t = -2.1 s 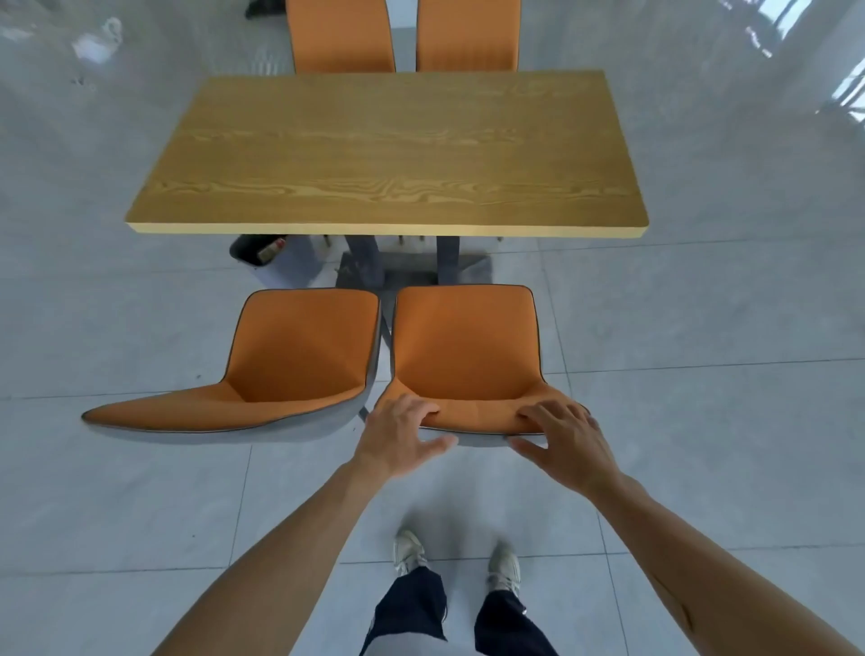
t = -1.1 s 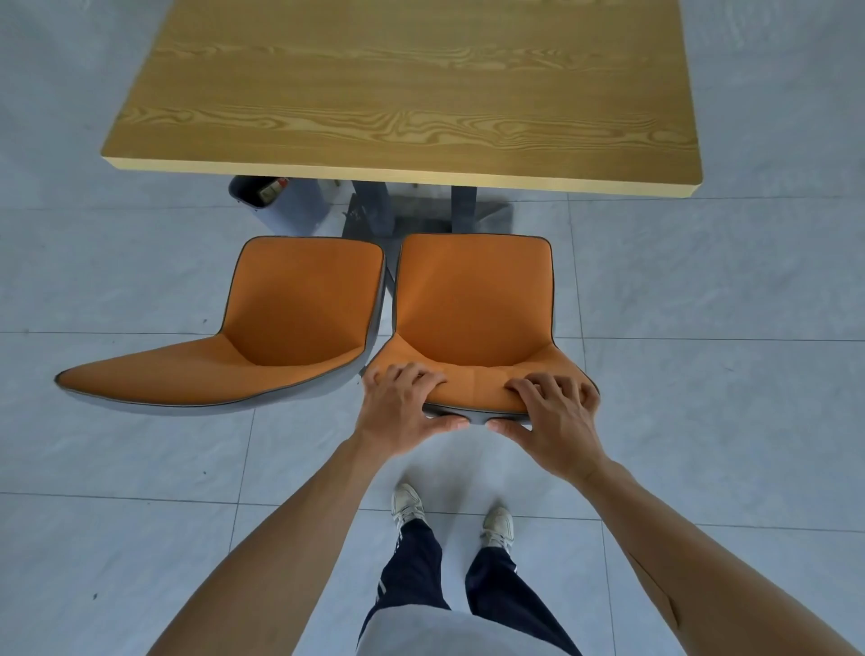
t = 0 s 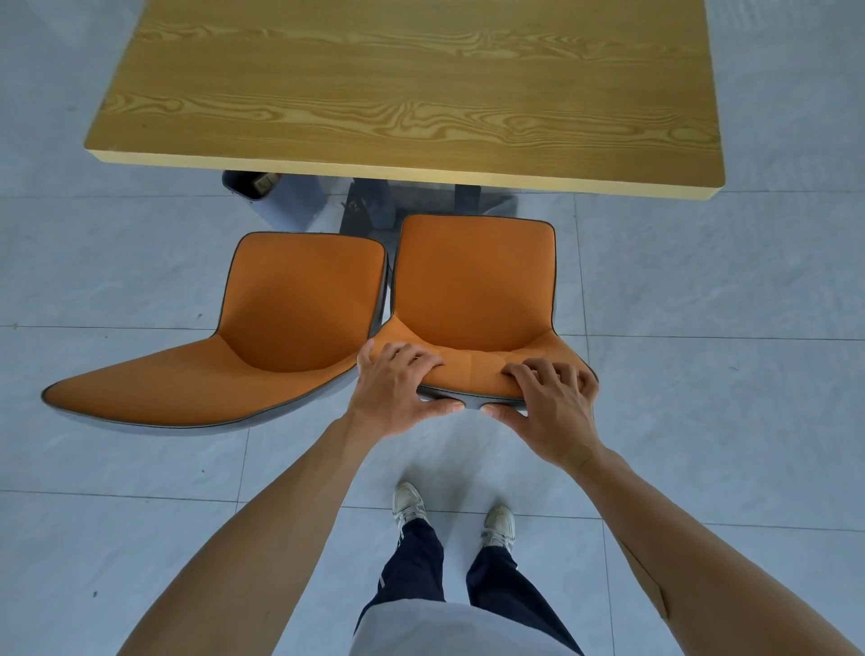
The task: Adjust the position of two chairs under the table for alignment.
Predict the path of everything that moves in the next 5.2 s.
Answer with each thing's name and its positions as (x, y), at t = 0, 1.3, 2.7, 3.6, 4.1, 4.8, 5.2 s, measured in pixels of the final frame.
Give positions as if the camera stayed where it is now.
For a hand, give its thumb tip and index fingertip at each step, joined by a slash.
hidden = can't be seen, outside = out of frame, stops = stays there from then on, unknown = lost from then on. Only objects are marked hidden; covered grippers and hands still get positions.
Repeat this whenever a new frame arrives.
orange chair with gray back: (284, 335) (284, 335) (271, 327) (283, 332) (288, 320) (294, 309) (297, 303)
left hand: (462, 402)/(440, 363) (386, 430)/(388, 396) (61, 430)/(82, 388) (106, 411)/(129, 377) (124, 395)/(139, 363) (134, 376)/(151, 345) (136, 365)/(156, 335)
right hand: (487, 404)/(509, 376) (433, 456)/(456, 423) (123, 436)/(164, 400) (139, 416)/(201, 387) (151, 398)/(212, 370) (157, 382)/(219, 354) (161, 373)/(222, 344)

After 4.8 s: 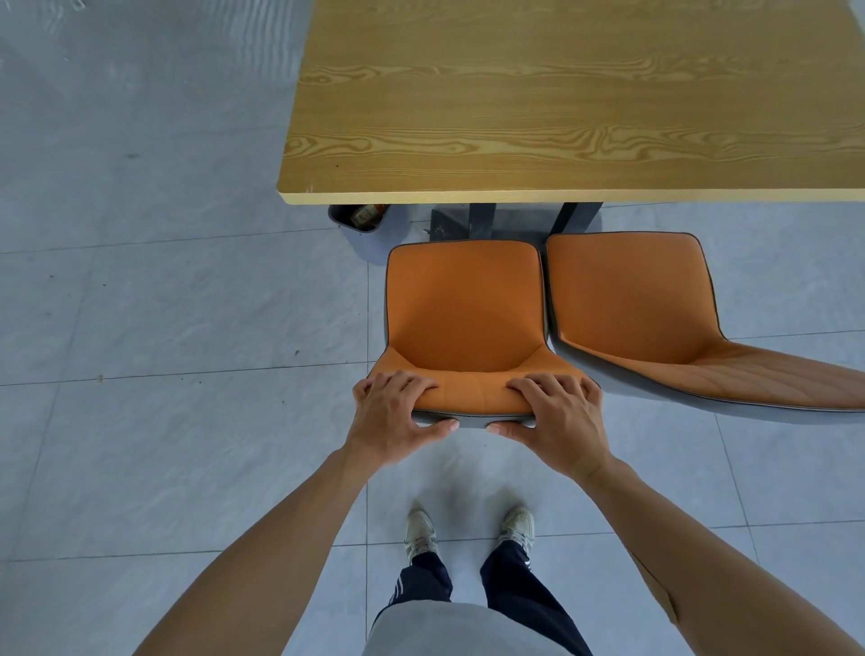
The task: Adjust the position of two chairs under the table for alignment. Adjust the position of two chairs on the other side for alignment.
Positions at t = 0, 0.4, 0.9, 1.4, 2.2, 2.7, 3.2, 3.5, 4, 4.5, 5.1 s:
orange chair with gray back: (468, 337) (468, 331) (469, 325) (475, 329) (475, 327) (453, 332) (457, 318) stops
left hand: (453, 419)/(434, 386) (455, 407)/(436, 374) (457, 402)/(436, 370) (459, 410)/(433, 377) (457, 408)/(428, 372) (447, 410)/(431, 380) (212, 330)/(226, 312) (44, 254)/(54, 240) outside outside outside
right hand: (491, 423)/(512, 388) (493, 413)/(513, 378) (493, 404)/(512, 374) (500, 411)/(519, 393) (494, 407)/(512, 384) (487, 406)/(509, 381) (303, 344)/(323, 326) (113, 242)/(136, 229) (10, 67)/(27, 64) outside outside

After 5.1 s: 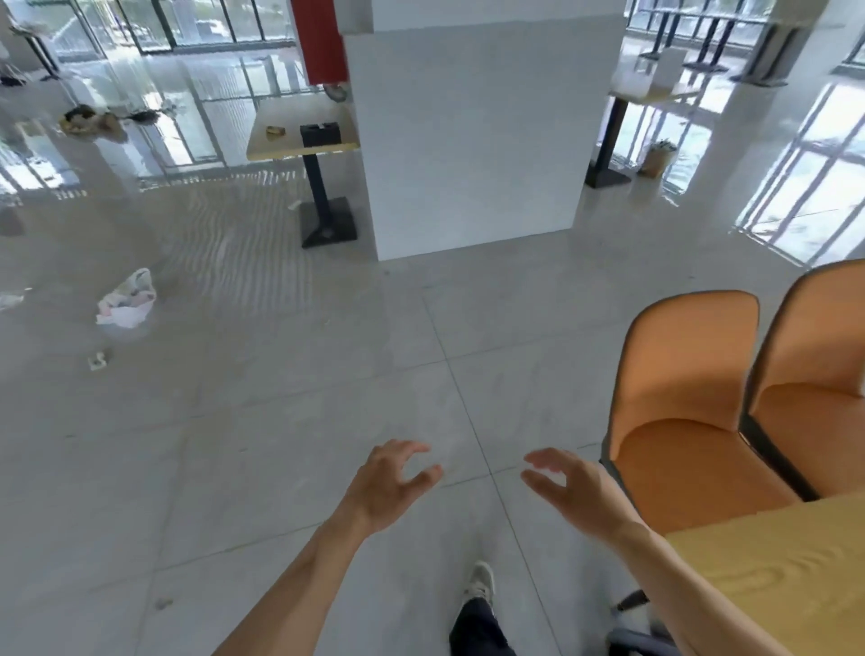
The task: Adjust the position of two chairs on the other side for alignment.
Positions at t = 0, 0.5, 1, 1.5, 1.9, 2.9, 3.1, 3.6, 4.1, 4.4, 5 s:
orange chair with gray back: (687, 426) (687, 426) (687, 426) (687, 426) (687, 426) (697, 412) (697, 415) (694, 424) (699, 436) (703, 447) (708, 462)
left hand: (440, 468)/(432, 450) (483, 305)/(478, 304) (509, 233)/(509, 239) (619, 232)/(624, 234) (702, 258)/(712, 264) (713, 289)/(728, 326) (713, 289)/(731, 324) (715, 293)/(736, 321) (722, 302)/(744, 327) (728, 307)/(749, 331) (736, 313)/(756, 340)
right hand: (524, 471)/(523, 458) (544, 306)/(545, 305) (554, 238)/(559, 242) (649, 241)/(657, 247) (721, 271)/(730, 283) (693, 287)/(686, 318) (697, 286)/(687, 321) (701, 290)/(688, 328) (708, 297)/(695, 335) (714, 302)/(700, 341) (721, 308)/(708, 349)

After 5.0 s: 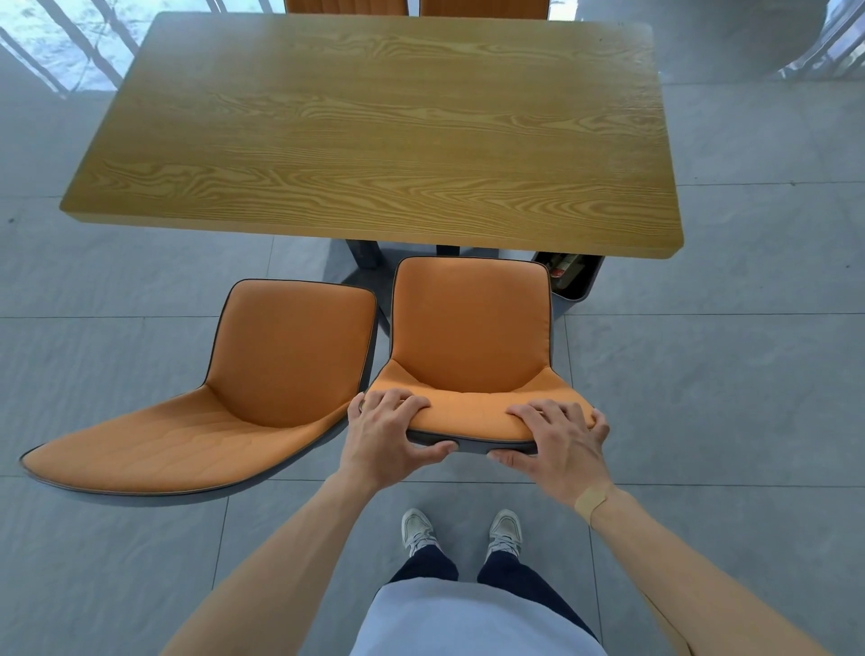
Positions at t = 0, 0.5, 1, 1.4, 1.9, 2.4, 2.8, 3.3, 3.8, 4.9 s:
left hand: (453, 442)/(427, 405) (447, 449)/(425, 407) (418, 456)/(407, 409) (391, 515)/(390, 464) outside/(276, 630) outside outside (52, 508)/(65, 452) (78, 500)/(107, 448) (80, 481)/(113, 436)
right hand: (491, 448)/(509, 413) (485, 456)/(507, 417) (478, 489)/(506, 446) (478, 582)/(494, 549) outside outside/(133, 630) (30, 596)/(70, 552) (129, 529)/(173, 480) (120, 511)/(178, 460) (107, 490)/(181, 448)

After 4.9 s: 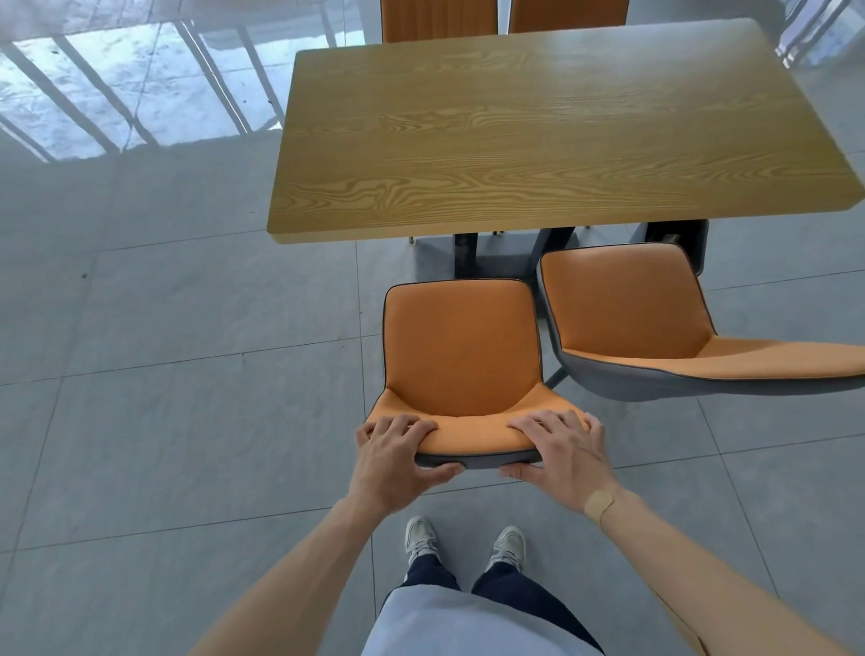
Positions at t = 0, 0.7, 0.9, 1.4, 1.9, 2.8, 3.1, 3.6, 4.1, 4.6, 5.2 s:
orange chair with gray back: (464, 379) (469, 359) (470, 345) (469, 347) (476, 351) (473, 354) (477, 350) stops
left hand: (460, 462)/(437, 425) (473, 429)/(447, 398) (473, 409)/(449, 378) (473, 406)/(447, 376) (494, 414)/(462, 384) (491, 422)/(455, 400) (497, 416)/(461, 393) (499, 416)/(465, 392) (508, 418)/(471, 394) (504, 419)/(468, 392) (500, 415)/(466, 389)
right hand: (500, 463)/(511, 426) (510, 430)/(517, 395) (511, 410)/(516, 376) (511, 408)/(515, 376) (530, 415)/(530, 380) (527, 423)/(524, 388) (540, 413)/(534, 384) (542, 414)/(538, 387) (549, 414)/(543, 383) (545, 414)/(543, 381) (541, 411)/(538, 381)

